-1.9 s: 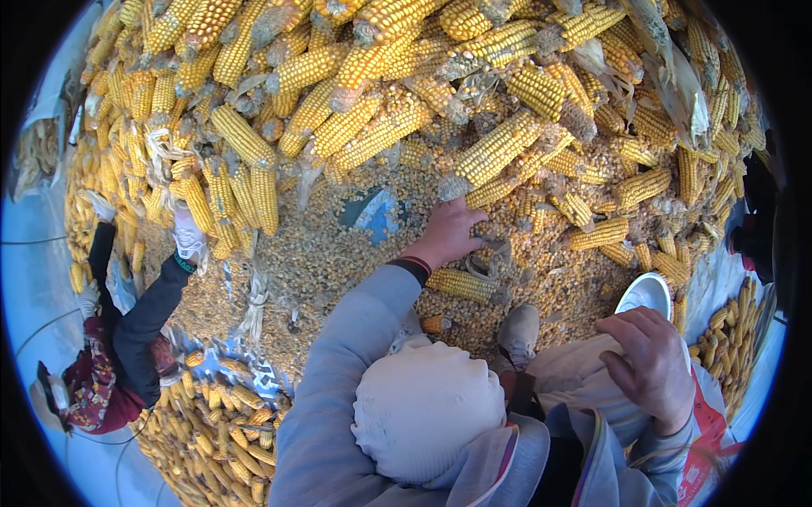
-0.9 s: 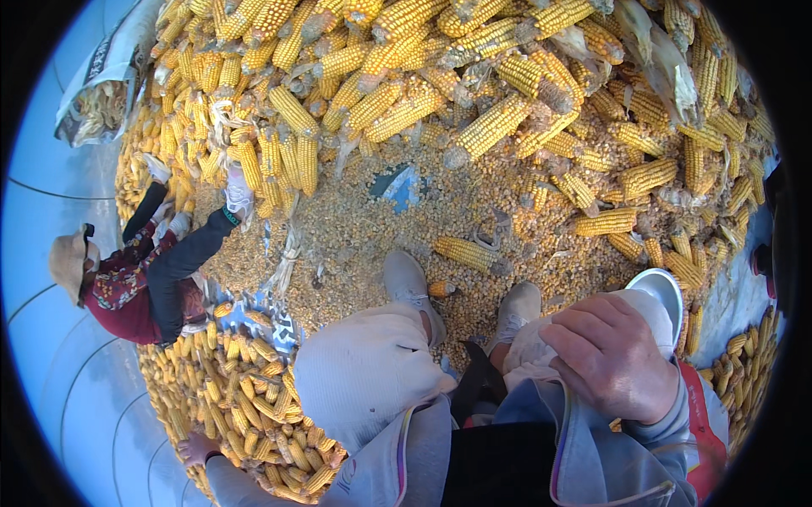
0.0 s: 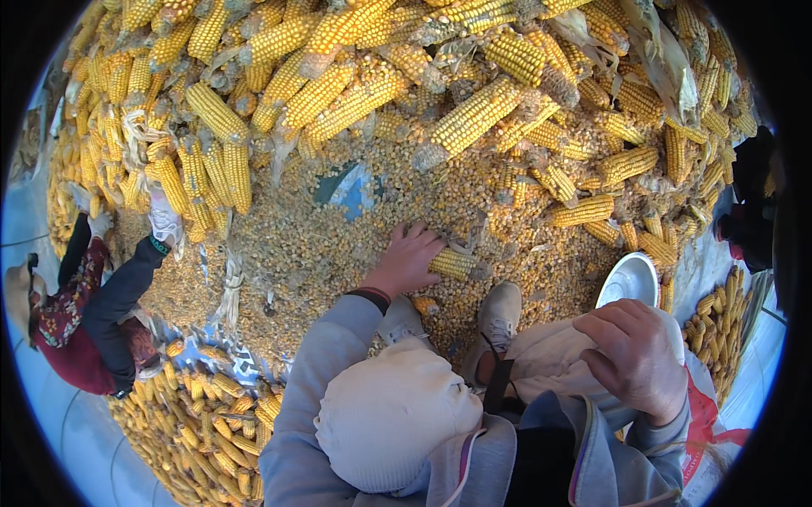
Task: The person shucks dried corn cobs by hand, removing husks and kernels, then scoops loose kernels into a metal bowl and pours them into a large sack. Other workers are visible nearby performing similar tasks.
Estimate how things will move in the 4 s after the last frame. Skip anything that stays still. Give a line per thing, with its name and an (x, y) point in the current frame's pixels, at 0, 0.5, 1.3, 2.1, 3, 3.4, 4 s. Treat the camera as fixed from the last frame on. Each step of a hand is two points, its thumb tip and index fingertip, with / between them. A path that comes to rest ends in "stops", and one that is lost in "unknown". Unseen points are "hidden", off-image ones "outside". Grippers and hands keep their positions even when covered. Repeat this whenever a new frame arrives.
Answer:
corn cob with gray tip: (453, 264) (391, 268) hidden hidden hidden hidden hidden
small corn cob: hidden hidden hidden (479, 187) (499, 229) (490, 233) (340, 216)
short corn cob piece: hidden hidden hidden hidden (478, 248) (473, 263) (310, 257)
left hand: (435, 279)/(441, 246) (383, 294)/(373, 254) (308, 328)/(301, 307) (472, 266)/(452, 242) (458, 234)/(476, 229) (455, 268)/(472, 252) (328, 271)/(322, 245)
right hand: (590, 356)/(585, 324) (579, 371)/(575, 343) (581, 376)/(578, 354) (592, 363)/(590, 329) (602, 361)/(601, 329) (596, 371)/(597, 340) (558, 397)/(554, 379)

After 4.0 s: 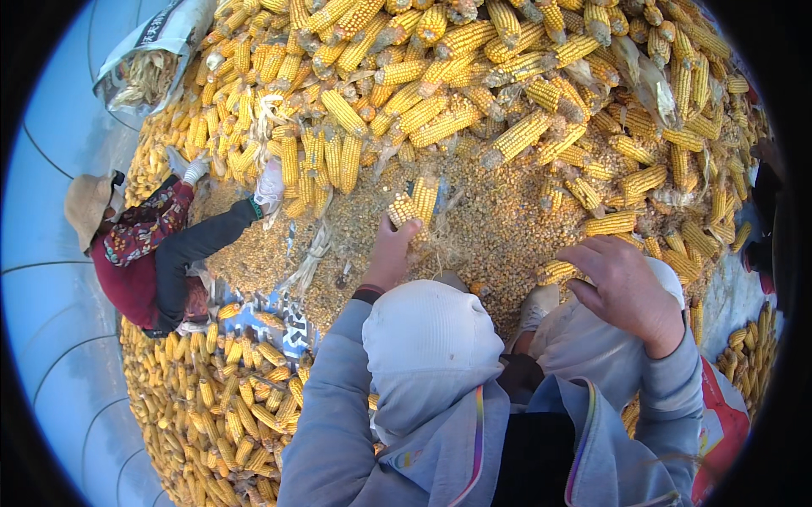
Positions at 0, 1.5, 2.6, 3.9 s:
left hand: (412, 226)/(409, 215) (440, 222)/(441, 206) (546, 290)/(543, 267) (435, 219)/(434, 199)
right hand: (579, 288)/(571, 262) (599, 266)/(589, 237) (623, 279)/(617, 249) (601, 284)/(592, 256)

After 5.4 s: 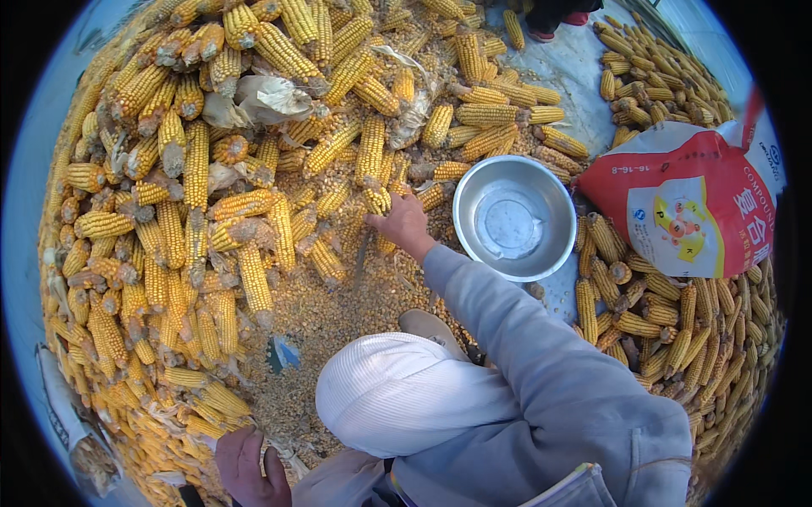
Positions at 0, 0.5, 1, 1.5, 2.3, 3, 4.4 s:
metal bowl: (514, 218) (514, 218) (514, 218) (514, 218) (514, 218) (514, 218) (512, 201)
corn cob with dark streak: (377, 198) (387, 201) (606, 327) hidden hidden hidden hidden
thin dark blade: (362, 253) (362, 253) (362, 253) (362, 253) (332, 285) (246, 461) hidden
left hand: (265, 453)/(251, 436) (286, 418)/(279, 399) (321, 350)/(314, 321) (313, 378)/(302, 344) (317, 432)/(295, 412) (338, 493)/(307, 477) (340, 484)/(320, 465)
right hand: (367, 221)/(392, 204) (369, 215)/(382, 213) (619, 354)/(619, 311) (556, 317)/(547, 299) (374, 258)/(379, 252) (301, 399)/(314, 392) (528, 240)/(530, 245)

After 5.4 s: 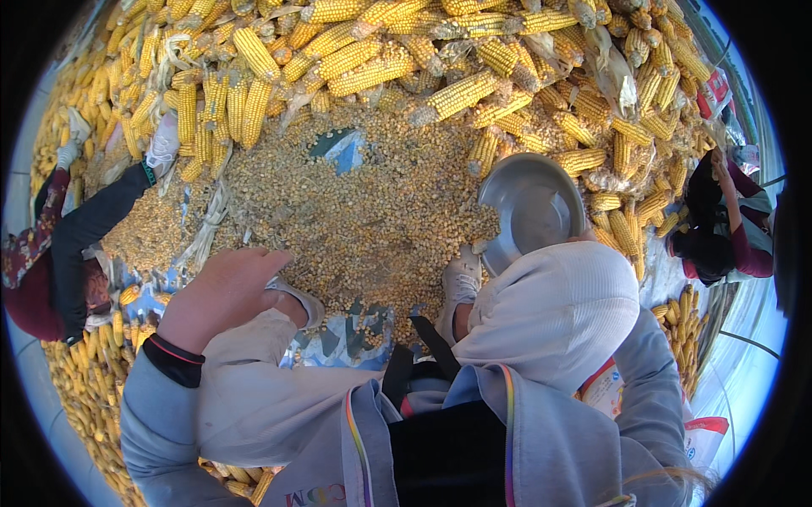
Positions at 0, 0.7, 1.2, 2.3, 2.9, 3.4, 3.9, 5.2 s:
metal bowl: (533, 213) (482, 170) (419, 184) (329, 179) (349, 181) (346, 173) (355, 184) (373, 190)
left hand: (271, 300)/(284, 259) (191, 246)/(188, 223) (224, 241)/(210, 214) (316, 189)/(305, 175) (319, 156)/(313, 143) (366, 186)/(361, 180) (215, 252)/(200, 257) (253, 184)/(234, 178)
right hand: (591, 269)/(594, 249) (526, 164)/(519, 133) (496, 198)/(487, 169) (437, 202)/(436, 194) (450, 223)/(447, 213) (447, 213)/(443, 203) (459, 213)/(454, 209) (452, 253)/(449, 245)

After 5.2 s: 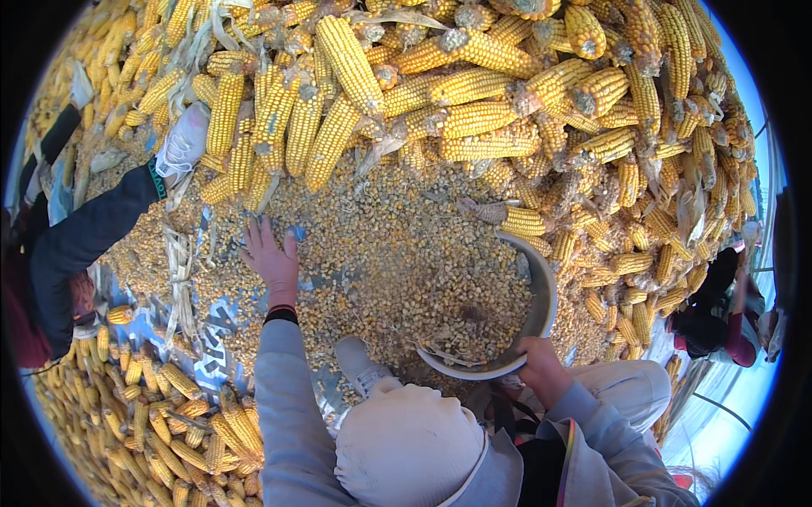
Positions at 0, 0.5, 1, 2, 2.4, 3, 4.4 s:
metal bowl: (486, 307) (490, 307) (489, 307) (478, 304) (476, 300) (557, 279) (697, 440)
left hand: (295, 226)/(270, 213) (412, 230)/(395, 203) (508, 337)/(515, 305) (498, 305)/(499, 284) (530, 337)/(538, 281) (505, 450)/(520, 423) outside
right hand: (514, 348)/(510, 336) (514, 350)/(510, 338) (513, 343)/(511, 328) (500, 339)/(499, 332) (493, 343)/(492, 331) (588, 341)/(586, 340) outside/(664, 506)

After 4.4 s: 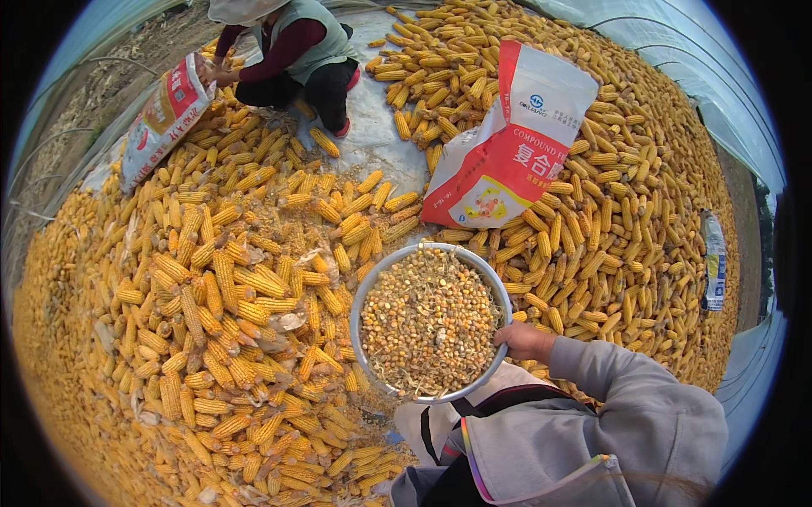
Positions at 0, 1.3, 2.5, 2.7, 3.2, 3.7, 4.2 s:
metal bowl: (430, 322) (593, 311) (618, 253) (634, 191) (578, 122) (582, 131) (572, 94)
red and white sack: (507, 152) (507, 152) (518, 145) (508, 149) (499, 118) (520, 124) (521, 116)
left hand: (415, 475)/(413, 473) (479, 147)/(489, 131) (582, 180)/(580, 179) (572, 201)/(573, 200) (567, 158)/(578, 151) (544, 149)/(541, 150) (556, 118)/(553, 121)
right hand: (492, 345)/(484, 337) (581, 363)/(576, 346) (610, 296)/(603, 284) (639, 243)/(633, 229) (603, 164)/(593, 162) (606, 155)/(605, 152) (596, 118)/(598, 99)

